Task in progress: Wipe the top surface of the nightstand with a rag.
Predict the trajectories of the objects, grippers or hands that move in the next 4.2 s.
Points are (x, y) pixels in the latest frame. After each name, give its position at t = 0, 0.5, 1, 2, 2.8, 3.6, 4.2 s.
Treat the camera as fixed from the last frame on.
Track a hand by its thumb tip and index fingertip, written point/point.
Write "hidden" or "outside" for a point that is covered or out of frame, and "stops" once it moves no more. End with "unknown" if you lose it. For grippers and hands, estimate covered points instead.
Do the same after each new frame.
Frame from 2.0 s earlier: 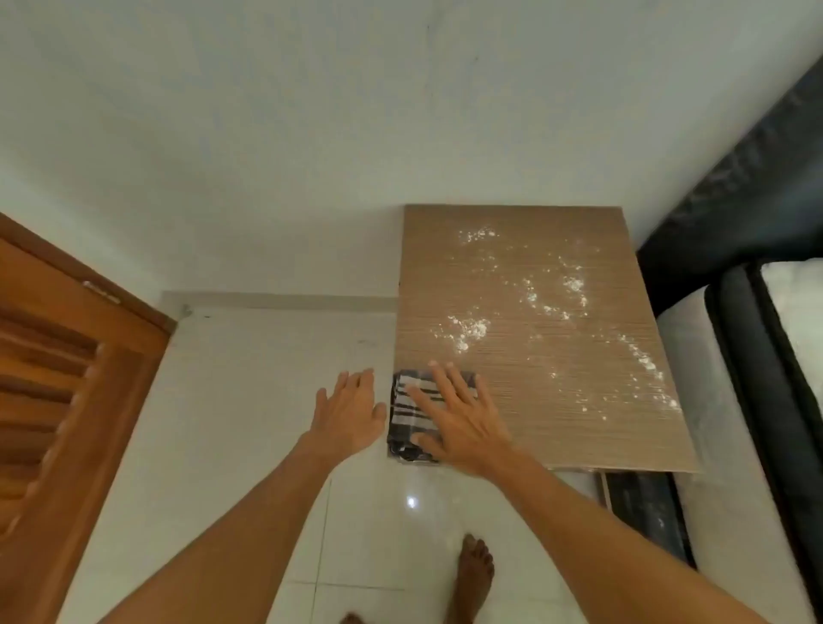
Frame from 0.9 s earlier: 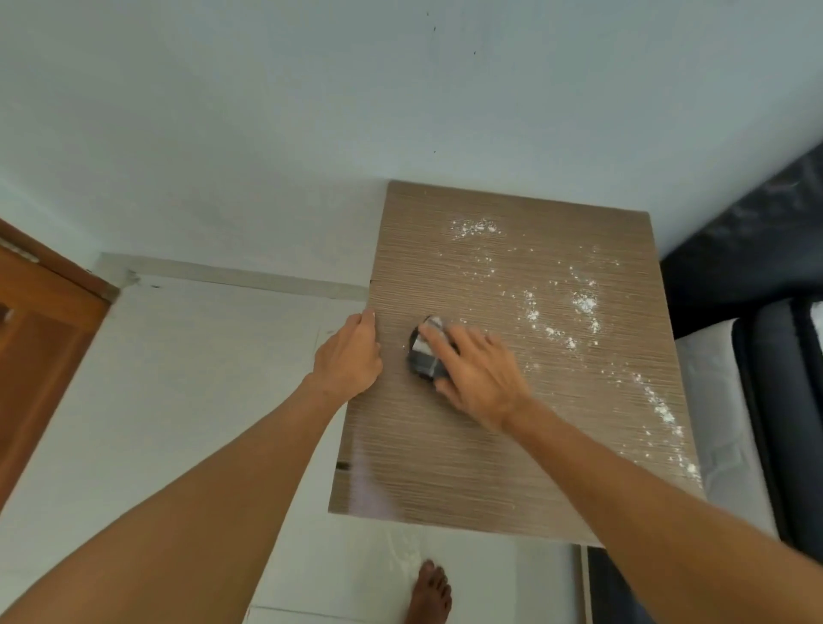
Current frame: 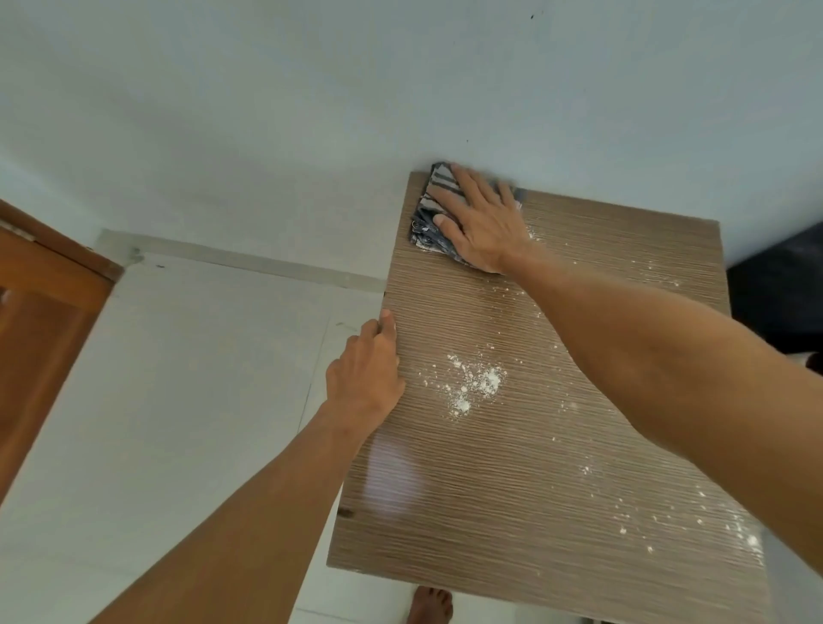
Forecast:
striped grey rag: (450, 212) (439, 273) (414, 422) (434, 590) (526, 212) (510, 288) (503, 364)
left hand: (389, 359)/(383, 304) (381, 351)/(384, 305) (360, 380)/(367, 352) (394, 441)/(385, 402) (449, 376)/(440, 339) stops
right hand: (439, 214)/(433, 188) (413, 288)/(415, 246) (375, 456)/(384, 394) (473, 613)/(402, 580) (546, 226)/(521, 185) (499, 298)/(506, 279) (489, 379)/(486, 338)

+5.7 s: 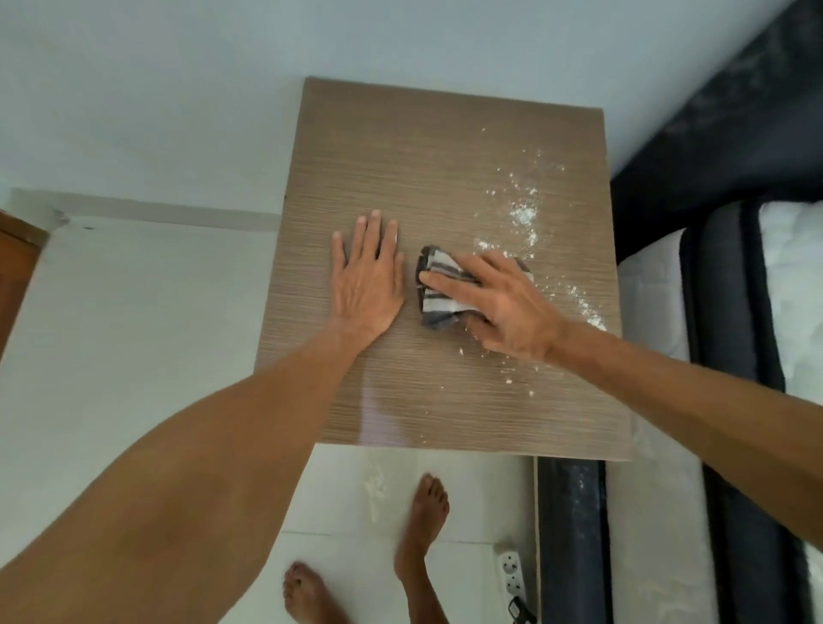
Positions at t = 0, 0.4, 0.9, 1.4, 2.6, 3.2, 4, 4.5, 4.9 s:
striped grey rag: (451, 286) (492, 120) (479, 172) (453, 317) (571, 181) (539, 171) (493, 393) (523, 466) (605, 238)
left hand: (397, 252)/(387, 221) (429, 243)/(417, 211) (428, 245)/(418, 213) (414, 263)/(408, 231) (494, 256)/(481, 222) (491, 253)/(481, 222) (479, 272)/(474, 243) (497, 304)/(490, 270) (541, 276)/(529, 243)
right hand: (467, 308)/(431, 270) (496, 146)/(484, 103) (463, 180)/(454, 153) (442, 338)/(451, 285) (577, 201)/(576, 155) (534, 174)/(531, 140) (483, 417)/(485, 360) (551, 490)/(514, 446) (629, 270)/(614, 213)

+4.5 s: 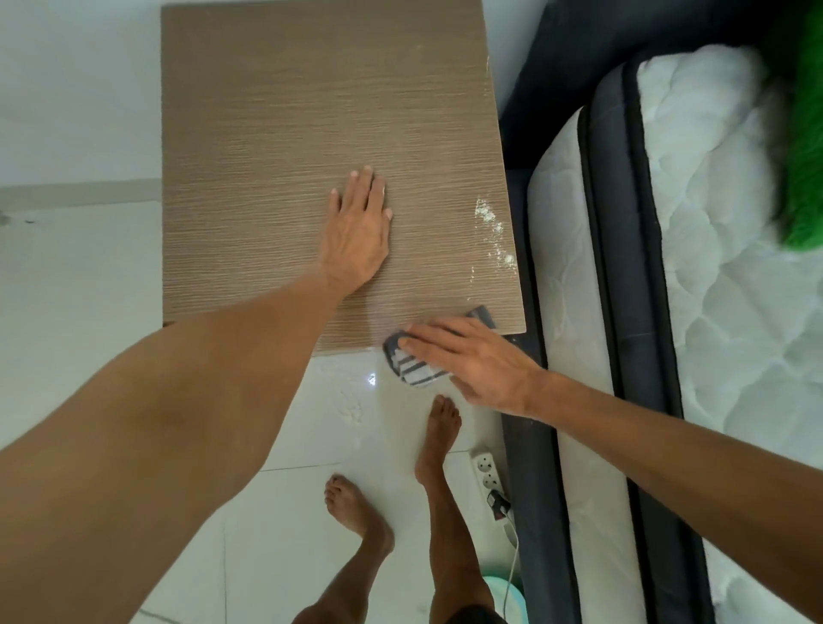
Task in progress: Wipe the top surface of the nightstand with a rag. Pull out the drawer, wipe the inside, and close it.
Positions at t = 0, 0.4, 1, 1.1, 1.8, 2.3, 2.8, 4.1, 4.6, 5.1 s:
striped grey rag: (424, 352) (476, 124) (447, 57) (452, 81) (470, 261) (452, 333) (394, 408) (253, 381) (338, 375) (470, 358)
wood-grain nightstand drawer: hidden hidden hidden hidden hidden (319, 401) (319, 401) (331, 400) (351, 382) (357, 381)
left hand: (383, 208)/(376, 178) (425, 175)/(413, 145) (421, 176)/(411, 147) (421, 177)/(411, 146) (410, 226)/(406, 195) (380, 322)/(382, 285) (306, 429)/(310, 386) (220, 416)/(220, 374) (285, 418)/(294, 369) (311, 417)/(313, 366)
right hand: (456, 371)/(410, 335) (505, 152)/(480, 95) (445, 68)/(452, 34) (449, 92)/(456, 56) (464, 284)/(471, 238) (488, 372)/(453, 318) (424, 428)/(384, 383) (271, 406)/(248, 362) (357, 401)/(343, 357) (490, 386)/(480, 341)

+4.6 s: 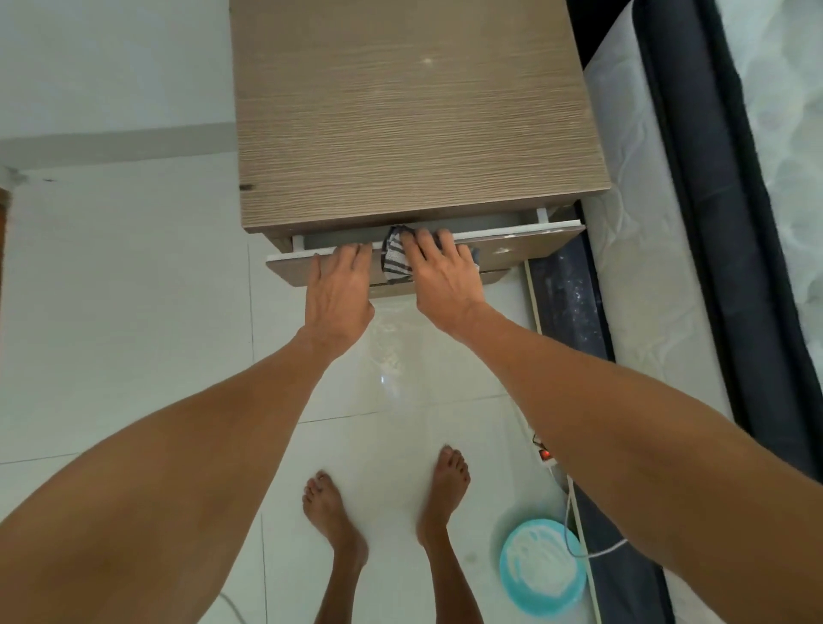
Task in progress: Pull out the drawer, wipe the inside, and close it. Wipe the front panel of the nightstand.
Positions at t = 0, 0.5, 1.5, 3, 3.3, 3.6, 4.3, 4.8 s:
striped grey rag: (409, 255) (541, 237) (495, 303) (325, 275) (302, 261) (310, 247) (384, 228) (493, 228)
left hand: (356, 301)/(365, 247) (381, 302)/(384, 246) (323, 325)/(315, 262) (257, 273)/(254, 237) (252, 250)/(250, 227) (256, 247)/(253, 228) (278, 250)/(269, 242) (277, 247)/(269, 242)
right hand: (429, 281)/(414, 236) (563, 265)/(551, 219) (504, 322)/(511, 295) (357, 290)/(329, 251) (319, 266)/(288, 239) (315, 266)/(282, 239) (384, 241)/(362, 228) (469, 233)/(489, 210)

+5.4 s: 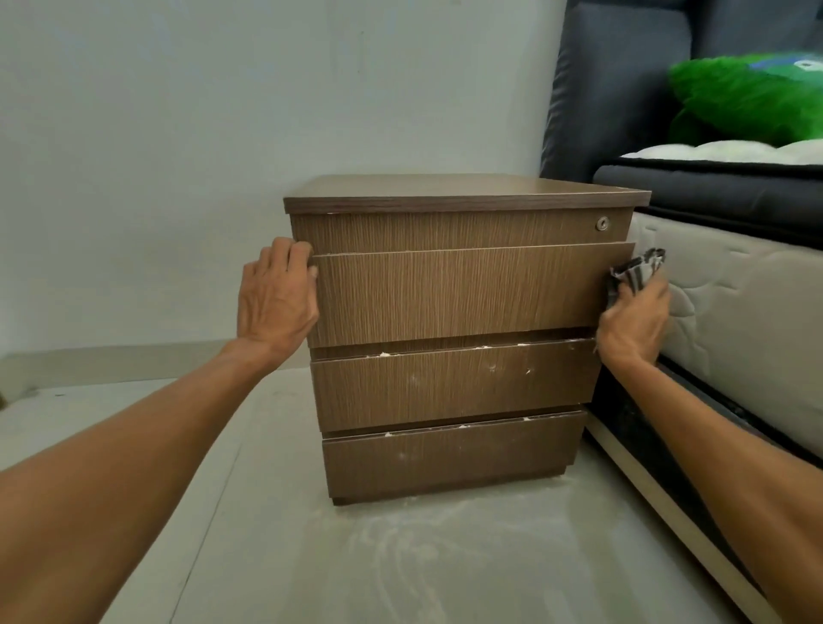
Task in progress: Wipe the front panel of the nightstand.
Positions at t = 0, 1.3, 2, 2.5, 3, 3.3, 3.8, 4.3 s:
striped grey rag: (637, 273) (540, 301) (594, 305) (447, 297) (330, 350) (349, 379) (490, 364) (586, 354)
wood-grain nightstand drawer: (458, 383) (458, 383) (458, 383) (464, 383) (474, 396) (479, 395) (470, 394) (462, 393)
left hand: (308, 271)/(304, 259) (337, 326)/(330, 268) (324, 359)/(320, 327) (312, 378)/(315, 357) (304, 392)/(311, 367) (305, 386)/(309, 375) (347, 401)/(360, 364) (358, 403)/(369, 365)
right hand: (624, 287)/(652, 271) (546, 330)/(532, 282) (589, 343)/(611, 287) (466, 338)/(465, 274) (376, 380)/(339, 323) (378, 407)/(347, 363) (516, 398)/(479, 345) (606, 389)/(582, 338)

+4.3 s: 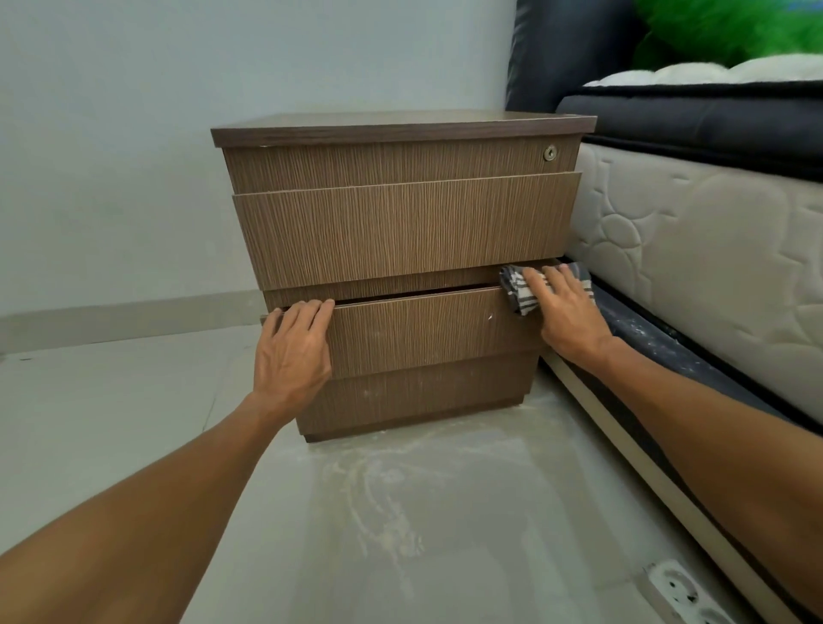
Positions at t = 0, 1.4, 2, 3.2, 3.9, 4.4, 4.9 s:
striped grey rag: (534, 287) (359, 307) (333, 316) (528, 283) (483, 315) (349, 336) (251, 416)
left hand: (313, 342)/(322, 306) (285, 306)/(257, 304) (274, 312)/(265, 307) (275, 314)/(264, 313) (273, 313)/(264, 310) (260, 311)/(264, 311) (237, 330)/(252, 323)
right hand: (551, 318)/(531, 271) (386, 333)/(353, 291) (329, 360)/(305, 317) (530, 317)/(539, 264) (463, 330)/(508, 313) (332, 358)/(367, 334) (263, 412)/(253, 384)

